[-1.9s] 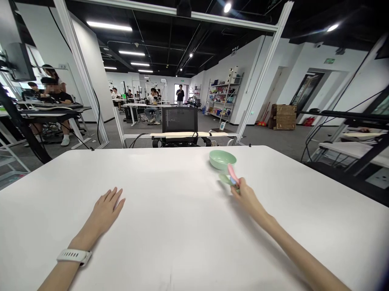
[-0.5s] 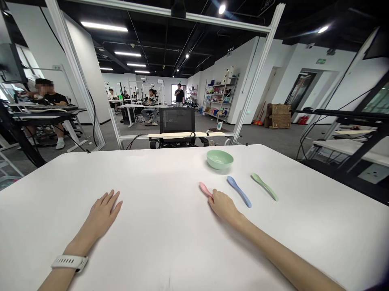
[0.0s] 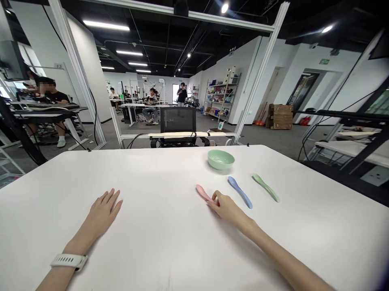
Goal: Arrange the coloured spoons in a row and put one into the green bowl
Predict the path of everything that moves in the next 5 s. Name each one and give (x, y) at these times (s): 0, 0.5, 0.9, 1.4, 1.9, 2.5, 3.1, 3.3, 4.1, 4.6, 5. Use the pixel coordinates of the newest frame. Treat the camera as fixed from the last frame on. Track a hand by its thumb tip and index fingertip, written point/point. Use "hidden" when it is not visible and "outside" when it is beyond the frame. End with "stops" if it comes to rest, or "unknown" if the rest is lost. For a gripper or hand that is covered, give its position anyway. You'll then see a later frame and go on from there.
blue spoon: (240, 192) (240, 192) (240, 192) (240, 192) (240, 192) (240, 192) (240, 192) (240, 192) (240, 192) (236, 167) (221, 160)
right hand: (211, 201)/(213, 204) (211, 196)/(214, 200) (211, 195)/(214, 200) (212, 195)/(215, 200) (218, 185)/(221, 189) (241, 183)/(236, 180) (241, 183)/(236, 180) (240, 183)/(235, 180) (238, 183)/(238, 180) (239, 168)/(237, 163) (224, 158)/(222, 155)

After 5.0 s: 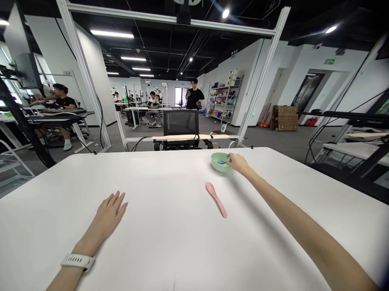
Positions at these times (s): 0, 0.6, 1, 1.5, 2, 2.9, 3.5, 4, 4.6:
blue spoon: (225, 162) (230, 165) (230, 165) (230, 165) (225, 162) (270, 179) (248, 183) (249, 182) (269, 188)
green spoon: (273, 191) (273, 191) (273, 191) hidden hidden (263, 187) (242, 190) (242, 190) (246, 195)
right hand: (228, 161)/(226, 158) (244, 168)/(240, 162) (242, 190)/(238, 186) (238, 162)/(234, 161) (228, 160)/(225, 158) (264, 190)/(271, 190) (243, 194)/(252, 196) (243, 189)/(252, 194) (272, 191)/(272, 191)

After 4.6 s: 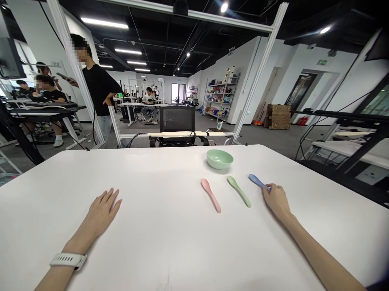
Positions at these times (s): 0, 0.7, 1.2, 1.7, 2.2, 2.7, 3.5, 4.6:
blue spoon: (261, 184) (262, 185) (262, 185) (262, 185) (261, 184) (264, 188) (264, 188) (233, 159)
right hand: (264, 187)/(264, 187) (262, 186)/(263, 188) (263, 186)/(263, 187) (263, 187)/(264, 187) (260, 184)/(263, 181) (240, 183)/(233, 180) (240, 183)/(233, 180) (234, 160)/(234, 158)

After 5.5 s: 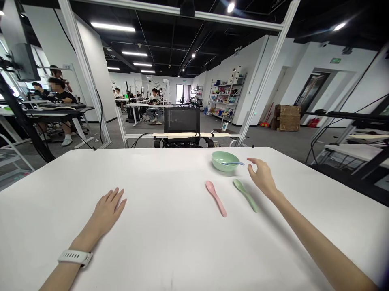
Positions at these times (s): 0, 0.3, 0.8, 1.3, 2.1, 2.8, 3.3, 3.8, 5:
pink spoon: (216, 197) (216, 197) (216, 197) (216, 197) (216, 197) (216, 197) (216, 197) (216, 197) (238, 185)
blue spoon: (233, 163) (233, 163) (233, 163) (233, 163) (226, 160) (267, 187) (268, 187) (276, 192) (276, 192)
green spoon: (245, 194) (245, 194) (245, 194) (245, 194) (245, 194) (245, 194) (245, 194) (245, 194) (243, 185)
right hand: (249, 165)/(245, 160) (249, 186)/(243, 182) (248, 186)/(242, 183) (249, 164)/(243, 160) (229, 161)/(226, 161) (268, 188)/(266, 186) (272, 190)/(270, 186) (252, 181)/(254, 179) (243, 192)/(244, 197)

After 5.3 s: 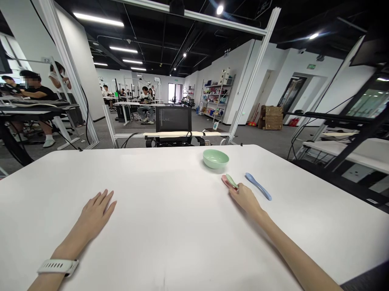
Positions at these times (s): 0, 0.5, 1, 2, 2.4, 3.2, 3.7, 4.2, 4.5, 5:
pink spoon: (227, 181) (228, 183) (231, 189) (231, 189) (231, 189) (231, 189) (230, 186) (230, 186) (231, 187) (233, 190)
green spoon: (233, 182) (224, 178) (201, 190) (202, 189) (201, 189) (203, 195) stops
right hand: (233, 189)/(233, 192) (225, 182)/(223, 185) (202, 193)/(203, 195) (203, 194)/(204, 195) (204, 194)/(205, 196) (223, 181)/(224, 184) (235, 188)/(234, 192) (235, 187)/(235, 190) (235, 187)/(235, 191) (239, 182)/(238, 183)

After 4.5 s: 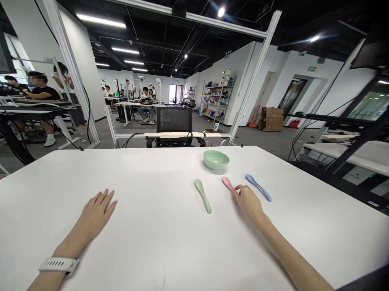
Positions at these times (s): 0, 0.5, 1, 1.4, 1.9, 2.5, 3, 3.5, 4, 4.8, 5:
blue spoon: (259, 187) (259, 187) (259, 187) (259, 187) (259, 187) (253, 173) (222, 153) (219, 162) (223, 163) (221, 162) (219, 161)
right hand: (235, 188)/(235, 192) (240, 183)/(238, 184) (236, 184)/(230, 181) (236, 184)/(230, 180) (248, 178)/(244, 173) (253, 173)/(252, 178) (227, 153)/(224, 156) (219, 156)/(218, 158) (239, 182)/(234, 179) (224, 157)/(222, 158) (218, 161)/(220, 162)

